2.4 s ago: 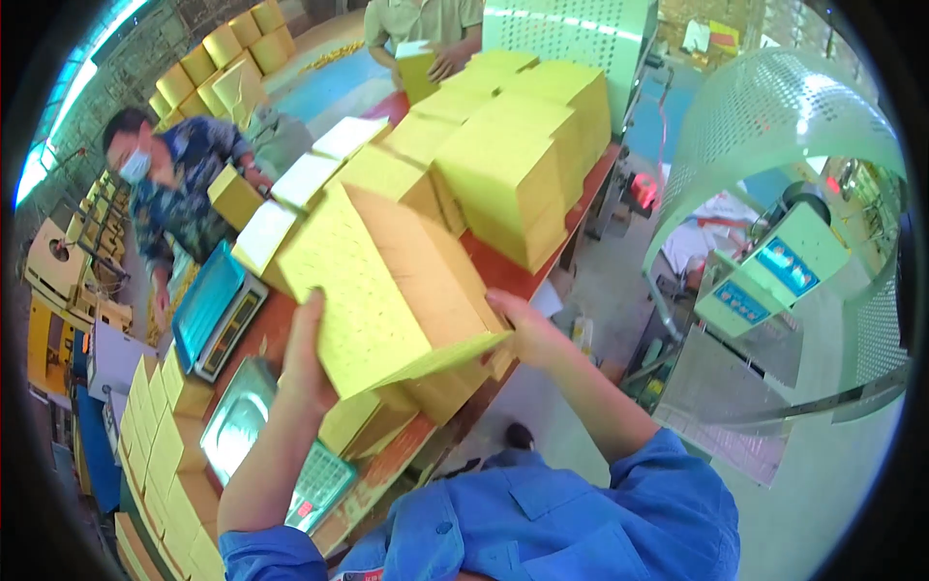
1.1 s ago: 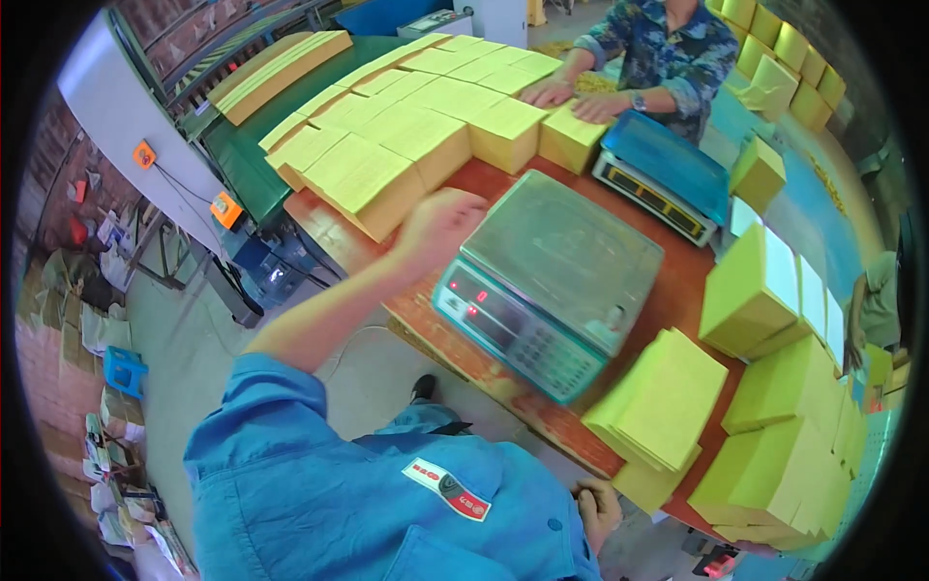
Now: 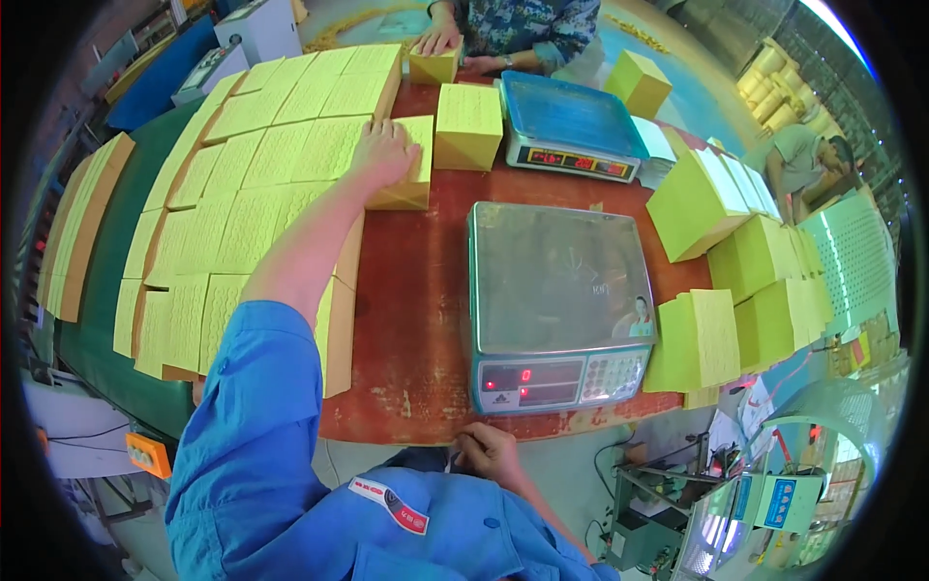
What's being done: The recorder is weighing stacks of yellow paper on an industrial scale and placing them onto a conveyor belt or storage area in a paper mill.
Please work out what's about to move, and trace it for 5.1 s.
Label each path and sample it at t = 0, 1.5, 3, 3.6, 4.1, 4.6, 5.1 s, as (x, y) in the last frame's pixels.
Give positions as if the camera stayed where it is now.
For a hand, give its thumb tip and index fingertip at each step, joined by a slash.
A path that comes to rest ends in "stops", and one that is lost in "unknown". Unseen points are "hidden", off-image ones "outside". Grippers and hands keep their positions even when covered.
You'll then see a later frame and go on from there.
yellow paper stack: (401, 163) (440, 281) hidden (347, 358) (361, 442) (554, 284) (573, 268)
left hand: (416, 147)/(397, 128) (441, 389)/(434, 340) (299, 519)/(259, 499) (377, 373)/(353, 323) (356, 472)/(327, 417) (512, 328)/(506, 282) (517, 304)/(550, 284)
right hand: (462, 439)/(459, 437) (477, 378)/(473, 355) (376, 161)/(392, 155) (412, 475)/(400, 469) (413, 481)/(391, 452) (591, 406)/(666, 319) (615, 323)/(626, 256)

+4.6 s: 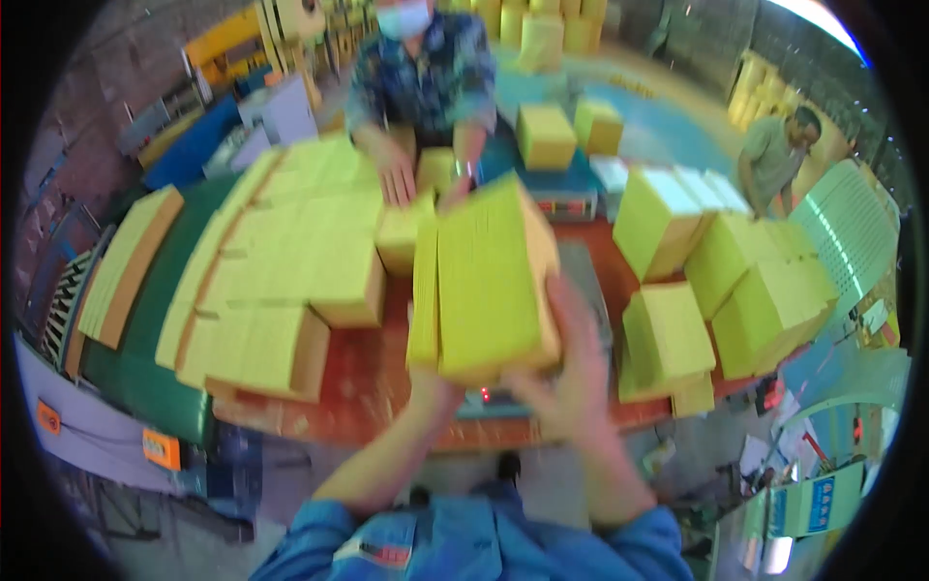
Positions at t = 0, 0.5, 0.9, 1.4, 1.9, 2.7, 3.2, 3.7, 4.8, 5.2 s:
yellow paper stack: (483, 283) (524, 281) (525, 278) (516, 279) stops
yellow paper stack: hidden hidden hidden hidden hidden (367, 386) (372, 431) (363, 446) (503, 198) (468, 200)
left hand: (444, 313)/(448, 286) (475, 317)/(506, 300) (490, 345)/(538, 367) (464, 278)/(480, 275) (425, 261)/(405, 234) (383, 423)/(379, 372) (333, 465)/(353, 445) (321, 464)/(337, 434) (487, 162)/(498, 170) (443, 177)/(460, 180)
right hand: (509, 372)/(557, 284) (551, 317)/(547, 255) (547, 330)/(537, 271) (621, 272)/(603, 255) (601, 268)/(593, 251) (355, 346)/(345, 311) (389, 422)/(398, 403) (444, 423)/(437, 404) (562, 214)/(550, 225) (575, 218)/(566, 216)

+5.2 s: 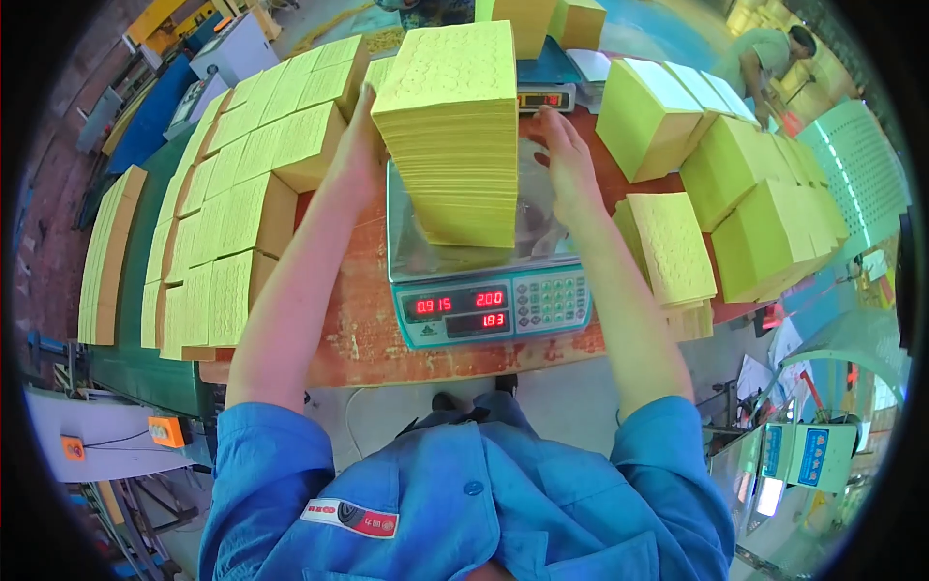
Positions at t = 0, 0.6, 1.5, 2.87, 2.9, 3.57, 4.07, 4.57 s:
thin bunch of embossed yellow sheets: hidden hidden hidden (576, 284) (582, 294) (670, 232) (662, 246) (664, 243)
left hand: (370, 86)/(399, 86) (303, 242)/(316, 223) (304, 362)/(333, 359) (505, 349)/(534, 342) (516, 385)/(546, 378) (628, 226)/(629, 235) (620, 244)/(618, 254) (546, 345)/(543, 355)
right hand: (539, 116)/(530, 114) (606, 211)/(566, 201) (539, 381)/(519, 371) (626, 326)/(574, 280) (627, 335)/(583, 282) (701, 237)/(692, 220) (688, 255)/(686, 232) (752, 263)/(748, 241)

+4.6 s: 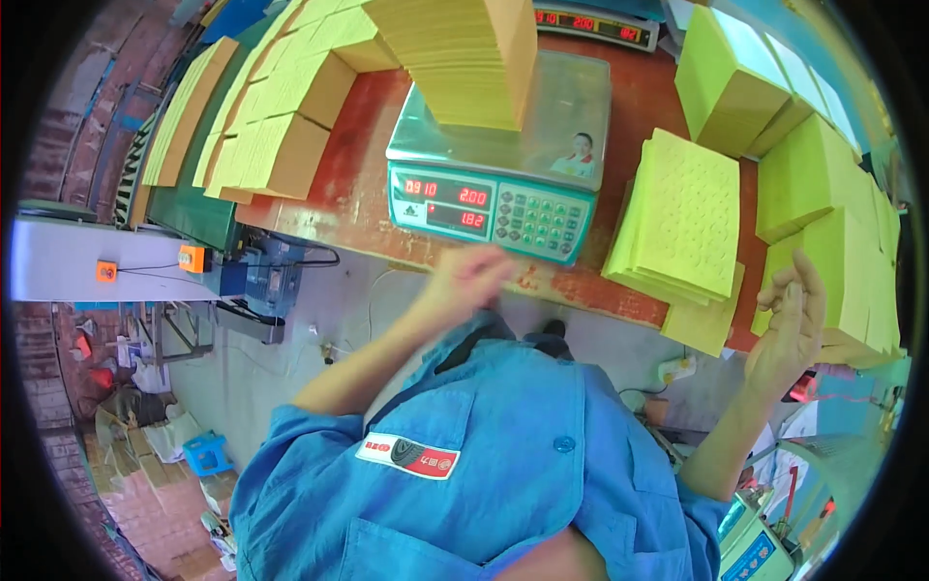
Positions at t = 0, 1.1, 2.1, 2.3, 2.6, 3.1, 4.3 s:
yellow paper stack: (475, 90) (475, 90) (475, 90) (475, 90) (475, 90) (475, 90) (479, 218)
yellow paper stack: (453, 29) (453, 29) (453, 29) (453, 29) (453, 29) (453, 29) (385, 113)
thin bunch of embossed yellow sheets: hidden hidden (717, 188) (700, 201) stops
left hand: (510, 259)/(507, 270) outside (602, 224)/(619, 138) (649, 234)/(673, 160) (654, 255)/(684, 211) outside (325, 59)/(379, 66)
right hand: (784, 282)/(790, 252) (584, 60)/(590, 44) (733, 220)/(735, 183) (725, 227)/(743, 196) (736, 276)/(748, 255) (588, 54)/(594, 34) (478, 249)/(487, 213)

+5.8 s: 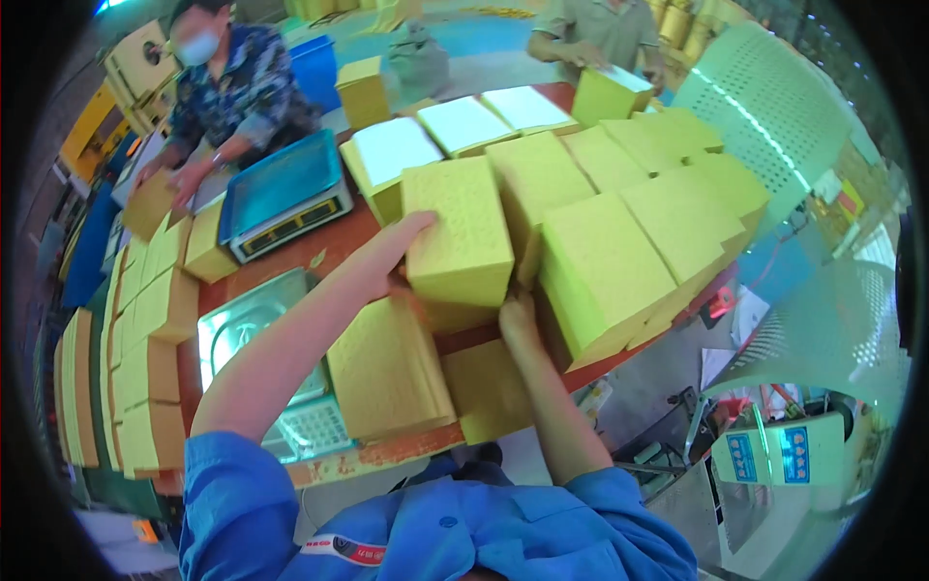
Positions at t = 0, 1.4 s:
yellow paper stack: (462, 302) (485, 270)
yellow paper stack: (456, 229) (474, 214)
left hand: (428, 220)/(440, 230) (263, 449)/(235, 427)
right hand: (507, 280)/(507, 270) (509, 386)/(515, 349)

